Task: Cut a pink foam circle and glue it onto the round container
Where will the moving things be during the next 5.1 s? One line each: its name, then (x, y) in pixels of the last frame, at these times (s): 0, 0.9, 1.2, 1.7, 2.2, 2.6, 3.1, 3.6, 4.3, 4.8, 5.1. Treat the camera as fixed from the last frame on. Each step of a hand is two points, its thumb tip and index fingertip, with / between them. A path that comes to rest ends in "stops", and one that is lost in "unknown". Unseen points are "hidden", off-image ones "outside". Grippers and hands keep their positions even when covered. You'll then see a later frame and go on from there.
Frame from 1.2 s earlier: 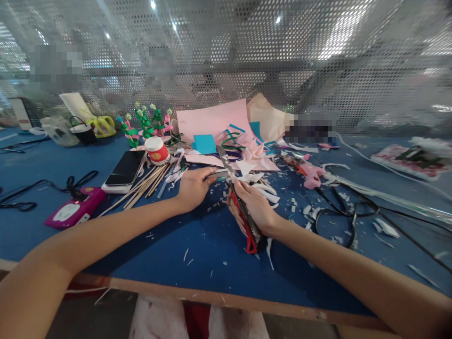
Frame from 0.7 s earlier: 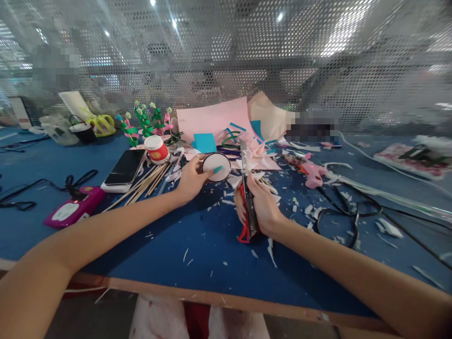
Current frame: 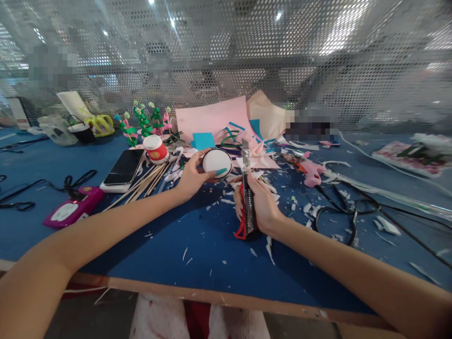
red and black utility knife: (248, 194) (247, 193) (247, 196) (246, 193) (240, 197) stops
round lid with white foam face: (217, 164) (222, 178) (221, 180) (216, 170) (214, 168) (212, 170) (210, 169) (210, 170) (213, 171) (214, 176) (216, 178)
left hand: (222, 173)/(211, 149) (227, 195)/(226, 153) (230, 200)/(220, 150) (222, 183)/(222, 152) (213, 171)/(229, 165) (212, 170)/(223, 171) (219, 174)/(221, 178) (212, 185)/(223, 173) (213, 183)/(223, 175) (214, 189)/(225, 182) (215, 192)/(226, 185)
right hand: (244, 167)/(238, 182) (238, 170)/(239, 181) (237, 170)/(241, 193) (241, 170)/(238, 192) (233, 177)/(232, 191) (233, 180)/(230, 194) stops

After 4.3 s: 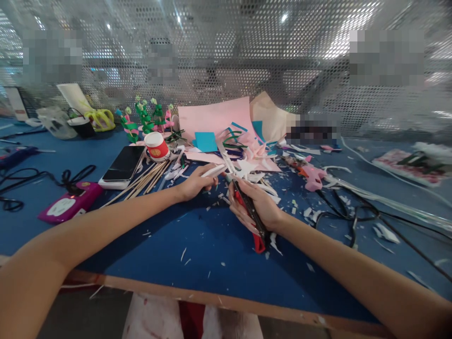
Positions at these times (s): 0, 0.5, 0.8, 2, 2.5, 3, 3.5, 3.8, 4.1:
round lid with white foam face: (214, 171) (215, 176) (217, 178) (217, 181) (217, 169) (214, 170) (215, 172) (216, 176) (214, 172)
left hand: (214, 183)/(224, 176) (215, 190)/(226, 183) (216, 192)/(227, 186) (219, 192)/(234, 185) (213, 184)/(216, 149) (213, 181)/(226, 167) (213, 187)/(223, 180) (215, 191)/(228, 185) (213, 186)/(225, 180)
right hand: (234, 179)/(233, 194) (233, 180)/(232, 196) (232, 181)/(232, 196) (230, 185)/(231, 198) (236, 175)/(237, 192) (236, 182)/(236, 196) (231, 188)/(234, 196) stops

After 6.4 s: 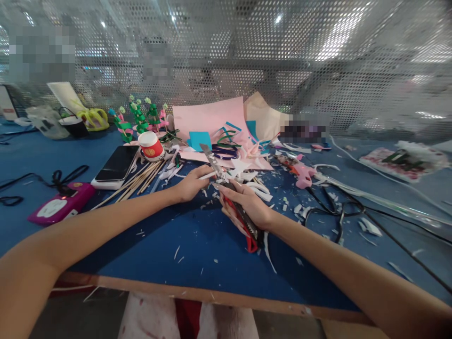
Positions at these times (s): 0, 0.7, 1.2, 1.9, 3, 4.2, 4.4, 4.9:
red and black utility knife: (230, 200) (231, 198) (230, 199) (230, 200) (242, 187) stops
round lid with white foam face: (208, 175) (208, 174) (209, 177) (210, 178) (210, 169) (217, 164) stops
left hand: (207, 185)/(222, 178) (208, 183)/(218, 178) (209, 187)/(224, 180) (212, 186)/(225, 181) (223, 184)/(211, 146) (220, 181)/(205, 155) (222, 183)/(204, 155) (224, 185)/(205, 153)
right hand: (217, 188)/(224, 194) (219, 184)/(225, 194) (217, 187)/(222, 193) (215, 188)/(221, 194) (227, 180)/(220, 172) (234, 176)/(244, 197) (234, 176)/(242, 197) (232, 178)/(238, 195)

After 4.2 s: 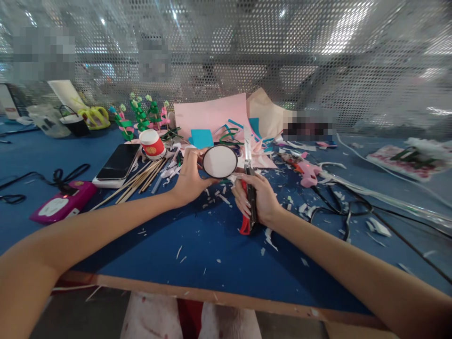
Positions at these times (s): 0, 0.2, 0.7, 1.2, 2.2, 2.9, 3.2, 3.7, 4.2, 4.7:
red and black utility knife: (249, 184) (249, 184) (248, 183) (247, 183) hidden (242, 188) stops
left hand: (222, 179)/(207, 153) (224, 182)/(206, 153) (226, 183)/(207, 150) (226, 186)/(213, 150) (211, 175)/(209, 148) (219, 176)/(215, 158) (216, 171)/(214, 165) (214, 172)/(215, 168) stops

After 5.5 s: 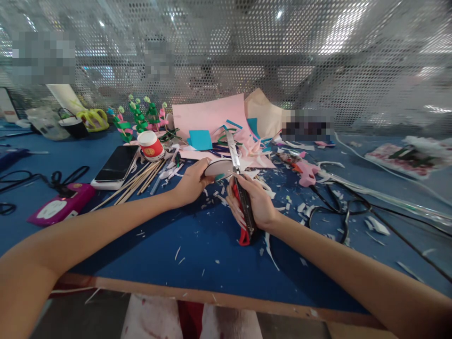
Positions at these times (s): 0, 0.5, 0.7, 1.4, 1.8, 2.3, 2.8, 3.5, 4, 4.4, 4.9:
red and black utility knife: (239, 188) (243, 188) (252, 183) (259, 165) (258, 164) (270, 151) (300, 136) (274, 156) (241, 168) (253, 158) (252, 159)
round lid with white foam face: (219, 169) (220, 168) (217, 165) (221, 172) (222, 174) (217, 168) (211, 171) (211, 182) (212, 184) (208, 184) (208, 184)
left hand: (215, 176)/(213, 173) (215, 175)/(214, 169) (215, 173)/(214, 157) (218, 178)/(222, 153) (219, 178)/(222, 156) (216, 171)/(215, 149) (211, 174)/(211, 155) (218, 188)/(222, 177) (216, 188)/(222, 175) (193, 163)/(203, 149) (190, 166)/(201, 162)
right hand: (233, 175)/(233, 187) (236, 175)/(237, 184) (245, 172)/(244, 176) (237, 166)/(238, 162) (234, 171)/(236, 168) (247, 162)/(250, 160) (281, 145)/(269, 157) (263, 150)/(256, 157) (235, 172)/(239, 169) (248, 159)/(252, 162) (246, 159)/(250, 164)

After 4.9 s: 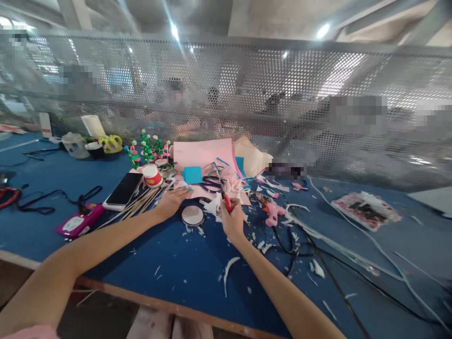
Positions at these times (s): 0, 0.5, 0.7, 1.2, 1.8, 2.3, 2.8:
red and black utility knife: (227, 201) (226, 201) (229, 201) (213, 208) (209, 215) stops
small pink foam sheet: (202, 192) (202, 194) (202, 193) (204, 193) (212, 195) (214, 184) (219, 174)
left hand: (182, 197)/(192, 193) (183, 199)/(191, 188) (183, 198)/(183, 186) (184, 197)/(187, 186) (197, 193)/(199, 193) (198, 180)/(201, 182) (194, 173)/(194, 175)
right hand: (222, 201)/(226, 203) (219, 202)/(224, 204) (222, 201)/(225, 205) (213, 213)/(216, 209) (213, 217)/(213, 212) stops

